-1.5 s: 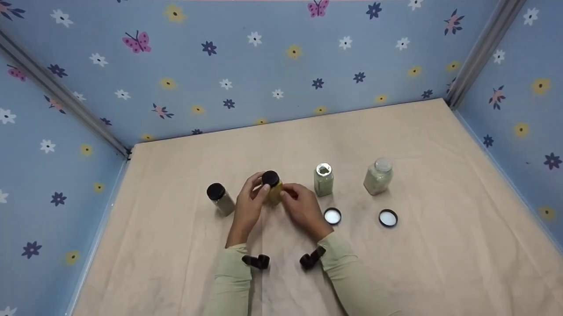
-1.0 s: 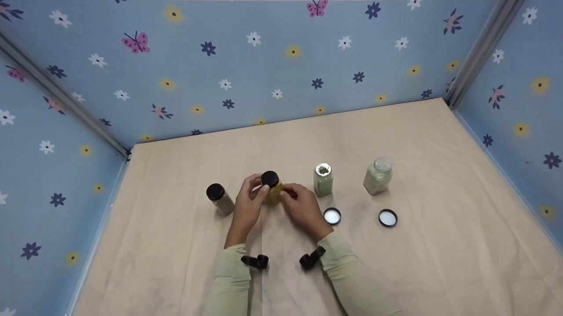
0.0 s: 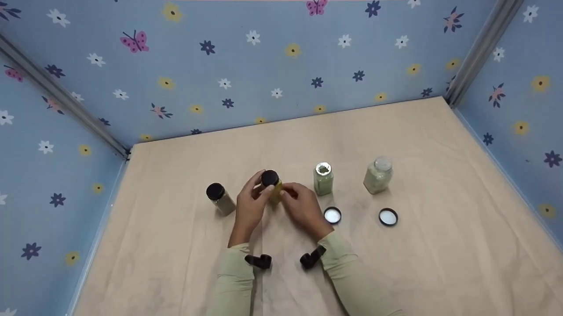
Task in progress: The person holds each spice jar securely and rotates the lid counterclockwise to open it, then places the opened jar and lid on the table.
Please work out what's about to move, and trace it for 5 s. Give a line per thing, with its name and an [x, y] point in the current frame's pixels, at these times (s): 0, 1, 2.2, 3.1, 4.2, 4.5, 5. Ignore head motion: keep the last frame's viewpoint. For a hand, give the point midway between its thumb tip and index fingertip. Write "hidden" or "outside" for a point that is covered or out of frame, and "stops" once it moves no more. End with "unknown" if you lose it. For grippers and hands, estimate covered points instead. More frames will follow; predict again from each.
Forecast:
black screw lid of the yellow spice jar: [269, 177] [265, 179] [257, 194] [260, 204] [271, 213] [274, 215] [280, 219]
left hand: [262, 174] [258, 175] [252, 192] [256, 198] [268, 206] [270, 208] [276, 214]

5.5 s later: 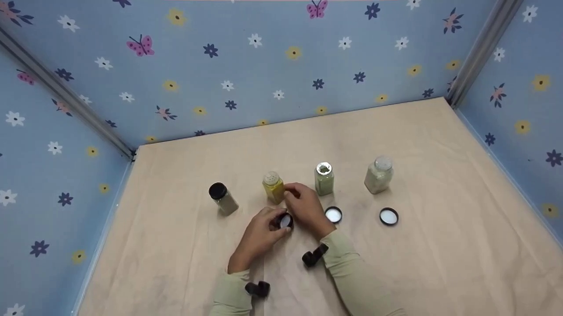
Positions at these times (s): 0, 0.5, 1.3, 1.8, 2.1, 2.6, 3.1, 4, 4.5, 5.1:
left hand: [282, 215] [282, 219] [280, 222] [255, 198] [246, 196] [222, 205] [215, 205] [213, 197] stops

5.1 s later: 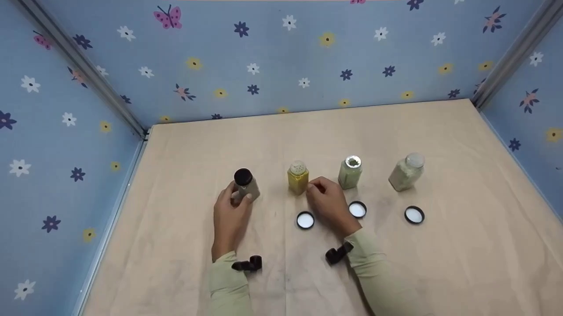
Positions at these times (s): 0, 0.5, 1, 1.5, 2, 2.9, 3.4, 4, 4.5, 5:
right hand: [302, 184] [294, 187] [269, 193] [259, 185] [254, 177] [243, 174] [242, 173] [241, 173] [238, 174] [237, 175]

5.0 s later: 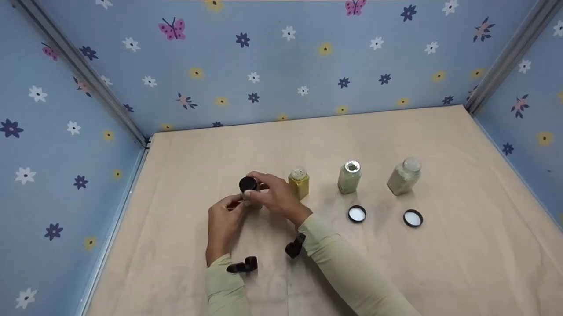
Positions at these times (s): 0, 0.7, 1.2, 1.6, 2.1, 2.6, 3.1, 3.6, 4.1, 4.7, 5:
right hand: [239, 181] [239, 180] [238, 183] [244, 179] [247, 177] [247, 178] [246, 178] [250, 177] [250, 177] [245, 179] [245, 180]

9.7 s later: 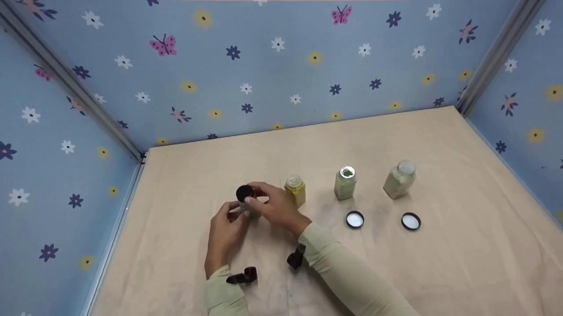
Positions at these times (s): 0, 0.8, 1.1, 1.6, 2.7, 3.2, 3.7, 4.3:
black screw lid of the grey-brown spice jar: [245, 193] [243, 192] [244, 193] [245, 193] [245, 192] [245, 192] [246, 189] [254, 185]

